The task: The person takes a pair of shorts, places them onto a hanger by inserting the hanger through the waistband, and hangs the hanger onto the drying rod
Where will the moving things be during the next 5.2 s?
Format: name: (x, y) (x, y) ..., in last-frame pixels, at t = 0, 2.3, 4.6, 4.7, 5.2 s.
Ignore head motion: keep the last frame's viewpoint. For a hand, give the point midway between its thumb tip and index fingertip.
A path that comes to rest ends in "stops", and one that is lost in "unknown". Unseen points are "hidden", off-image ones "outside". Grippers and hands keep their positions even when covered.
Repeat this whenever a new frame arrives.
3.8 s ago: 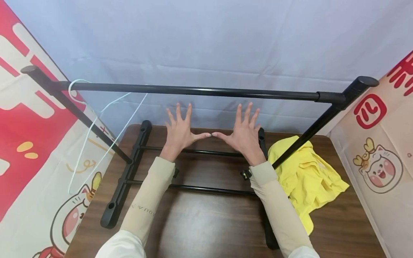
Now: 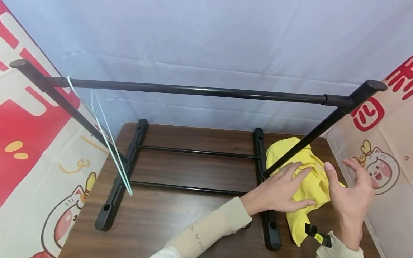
yellow shorts: (307, 183) (301, 186) (295, 172) (283, 171) (233, 189)
right hand: (340, 161) (315, 167) (310, 187) (297, 182) (265, 174)

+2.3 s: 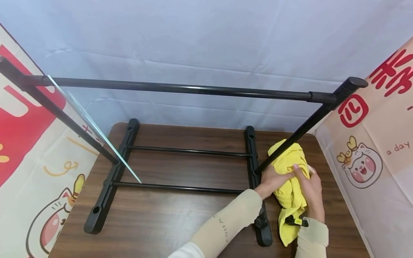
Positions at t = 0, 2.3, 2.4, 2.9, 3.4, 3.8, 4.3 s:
yellow shorts: (290, 183) (279, 167) (268, 167) (222, 186) (210, 195) (205, 204) (214, 162)
right hand: (305, 164) (298, 183) (286, 178) (256, 171) (246, 170) (230, 175) (250, 155)

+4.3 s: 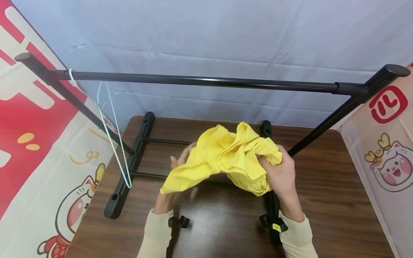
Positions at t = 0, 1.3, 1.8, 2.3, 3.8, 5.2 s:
yellow shorts: (227, 158) (208, 161) (205, 170) (206, 162) (224, 169) (224, 173)
right hand: (265, 152) (255, 155) (229, 183) (238, 173) (245, 160) unknown

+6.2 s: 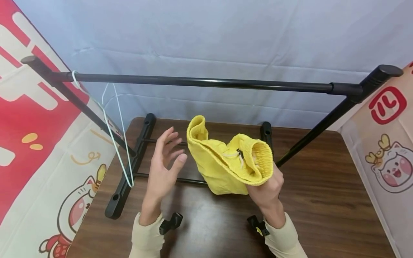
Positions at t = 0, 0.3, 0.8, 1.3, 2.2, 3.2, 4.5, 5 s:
yellow shorts: (222, 170) (219, 171) (207, 166) (195, 164) (201, 161) (202, 142) (206, 167) (205, 168)
left hand: (185, 140) (200, 145) (179, 131) (162, 115) (153, 120) (140, 121) (121, 136) (94, 107)

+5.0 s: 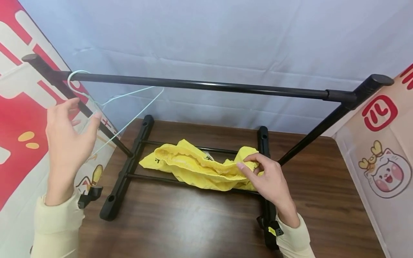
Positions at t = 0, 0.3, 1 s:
left hand: (95, 106) (105, 103) (120, 100)

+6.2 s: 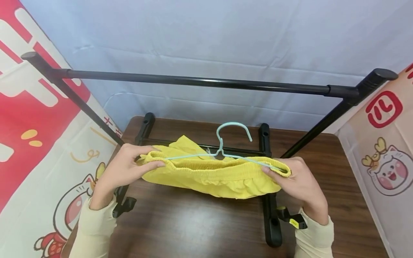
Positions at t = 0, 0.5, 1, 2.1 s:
yellow shorts: (213, 176) (210, 174) (206, 174) (225, 167)
light blue hanger: (219, 156) (214, 150) (210, 150) (270, 150)
left hand: (169, 159) (158, 155) (152, 154) (143, 160)
right hand: (268, 172) (266, 164) (275, 175) (303, 172)

